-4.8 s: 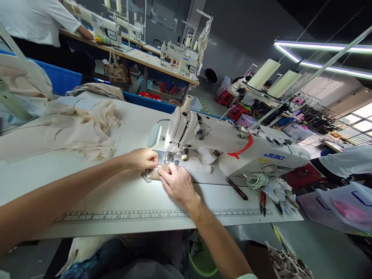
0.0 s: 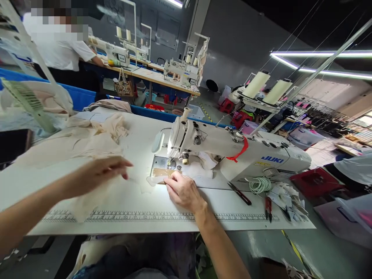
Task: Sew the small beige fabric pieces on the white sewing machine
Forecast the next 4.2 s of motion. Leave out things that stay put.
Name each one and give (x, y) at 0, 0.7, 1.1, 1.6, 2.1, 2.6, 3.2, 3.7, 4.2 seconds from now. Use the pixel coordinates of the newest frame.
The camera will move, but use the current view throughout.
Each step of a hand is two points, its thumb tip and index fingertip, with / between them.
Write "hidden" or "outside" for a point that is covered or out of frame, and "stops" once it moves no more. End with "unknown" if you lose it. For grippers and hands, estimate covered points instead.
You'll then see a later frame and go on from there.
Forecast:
sheer beige fabric piece: (86, 204) (86, 204) (86, 204) (86, 204) (97, 179) (99, 175) (100, 175) (101, 173) (107, 166)
sheer beige fabric piece: (113, 182) (141, 185) (141, 187) (142, 188) (131, 173) (129, 170) (131, 171) (131, 168) (135, 181)
small white fabric piece: (156, 181) (165, 173) (166, 173) (166, 172) (165, 173) (171, 168) (173, 166) (173, 166) hidden
left hand: (121, 165)/(124, 162) (164, 170)/(160, 173) (163, 171)/(159, 173) (162, 170)/(158, 173) (157, 182)/(165, 180) (162, 176)/(164, 173) (163, 175)/(163, 176) (163, 171)/(164, 173) (155, 158)/(157, 159)
right hand: (168, 184)/(166, 186) (165, 181)/(165, 181) (169, 179)/(168, 181) (170, 180)/(166, 177) (168, 182)/(165, 178) (182, 173)/(175, 169) (181, 163)/(179, 167) (181, 163)/(181, 169) (168, 175)/(166, 171)

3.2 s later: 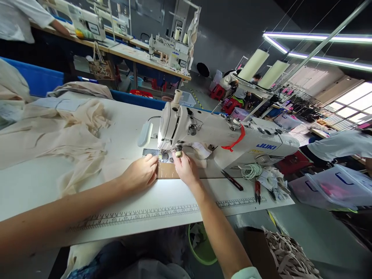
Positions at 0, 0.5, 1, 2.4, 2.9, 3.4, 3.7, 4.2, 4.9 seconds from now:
sheer beige fabric piece: (77, 177) (78, 175) (86, 165) hidden hidden hidden hidden hidden hidden
sheer beige fabric piece: (116, 168) (116, 165) (122, 178) hidden hidden hidden hidden hidden hidden
small white fabric piece: hidden hidden hidden hidden (187, 159) (185, 158) (187, 158) (167, 162) (152, 171)
left hand: (154, 169)/(155, 169) (154, 165)/(156, 167) (144, 152)/(147, 152) unknown
right hand: (174, 155)/(171, 159) (173, 155)/(173, 160) (159, 169)/(158, 165) (147, 249)/(144, 250) (193, 161)/(191, 162) (193, 161)/(192, 161) (195, 160)/(194, 162) (196, 163)/(195, 164) (201, 162)/(198, 161)

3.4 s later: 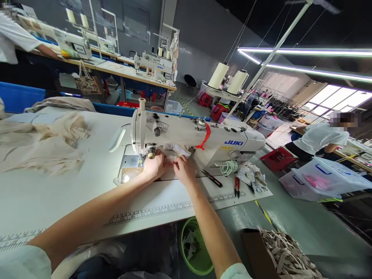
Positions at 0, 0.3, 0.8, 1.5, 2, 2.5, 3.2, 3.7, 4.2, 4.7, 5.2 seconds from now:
sheer beige fabric piece: hidden hidden hidden (53, 165) (46, 171) (90, 179) (94, 178) (83, 167) (83, 170) (85, 169) (88, 166)
small white fabric piece: (169, 162) (170, 162) (149, 168) (134, 178) (139, 176) (138, 172) (138, 174) (139, 172) (145, 165) stops
left hand: (167, 161)/(165, 160) (167, 158)/(167, 159) (148, 167)/(144, 173) (66, 156)/(67, 155) (90, 161)/(92, 166) (131, 171)/(127, 173) (131, 171)/(129, 174) (127, 177)/(132, 180) (131, 175)/(136, 175) unknown
right hand: (175, 164)/(174, 164) (176, 163)/(175, 164) (177, 166)/(177, 167) (181, 164)/(179, 163) (144, 179)/(140, 173) (135, 180)/(136, 178) (137, 178)/(137, 176) (135, 180)/(138, 180) (150, 168)/(148, 168) (151, 168)/(149, 167) (153, 159)/(154, 165)

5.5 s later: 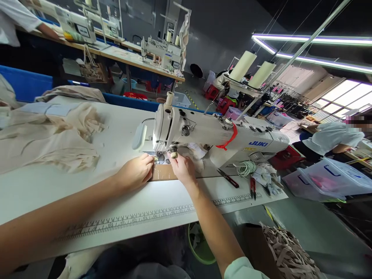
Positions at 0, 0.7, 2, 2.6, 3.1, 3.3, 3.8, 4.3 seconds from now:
sheer beige fabric piece: (112, 167) (115, 191) (58, 192) (58, 192) (58, 192) (58, 192) (63, 188) (68, 191)
sheer beige fabric piece: hidden hidden hidden (124, 196) (129, 189) (130, 189) (125, 188) (109, 177)
small white fabric piece: (161, 161) (142, 164) (144, 174) (154, 169) stops
left hand: (152, 167)/(151, 170) (127, 166)/(122, 173) unknown
right hand: (170, 155)/(170, 162) (139, 171)/(142, 171) (163, 175)/(154, 173) (157, 181)/(153, 177) (166, 176)/(159, 176) (166, 176)/(158, 173) (160, 176)/(155, 173) (164, 174)/(156, 170)

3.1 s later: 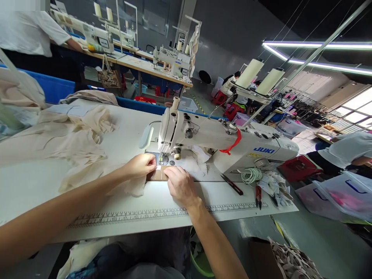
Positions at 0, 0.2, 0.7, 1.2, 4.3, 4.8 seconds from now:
sheer beige fabric piece: (134, 186) (134, 186) (130, 185) (116, 173) hidden hidden
left hand: (156, 166)/(152, 168) (156, 166)/(152, 168) (154, 165)/(153, 167) (153, 177)/(156, 178) unknown
right hand: (169, 177)/(162, 176) (169, 176)/(162, 174) (163, 176)/(159, 174) (167, 174)/(160, 170) (144, 244)/(147, 244) (195, 164)/(195, 165)

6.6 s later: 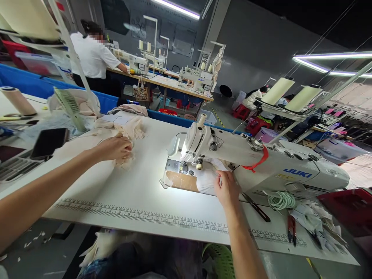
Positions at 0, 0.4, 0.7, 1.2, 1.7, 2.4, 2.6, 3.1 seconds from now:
sheer beige fabric piece: (123, 159) (124, 159) (142, 174) (153, 181) (153, 180) (153, 182) (150, 190) (147, 170)
small white fabric piece: (168, 180) (168, 180) (172, 177) (179, 176) (179, 175) (180, 176) (180, 176) (182, 171)
left hand: (129, 151)/(128, 152) (135, 149)/(133, 153) (160, 168)/(156, 170) (175, 172)/(172, 174) (176, 172)/(172, 174) (176, 171)/(174, 173) (174, 177)/(176, 180) unknown
right hand: (220, 176)/(216, 172) (174, 197)/(172, 187) (169, 189)/(171, 181) (176, 185)/(176, 179) (177, 185)/(177, 180) (178, 183)/(177, 178) (177, 183)/(178, 182) (185, 176)/(184, 172)

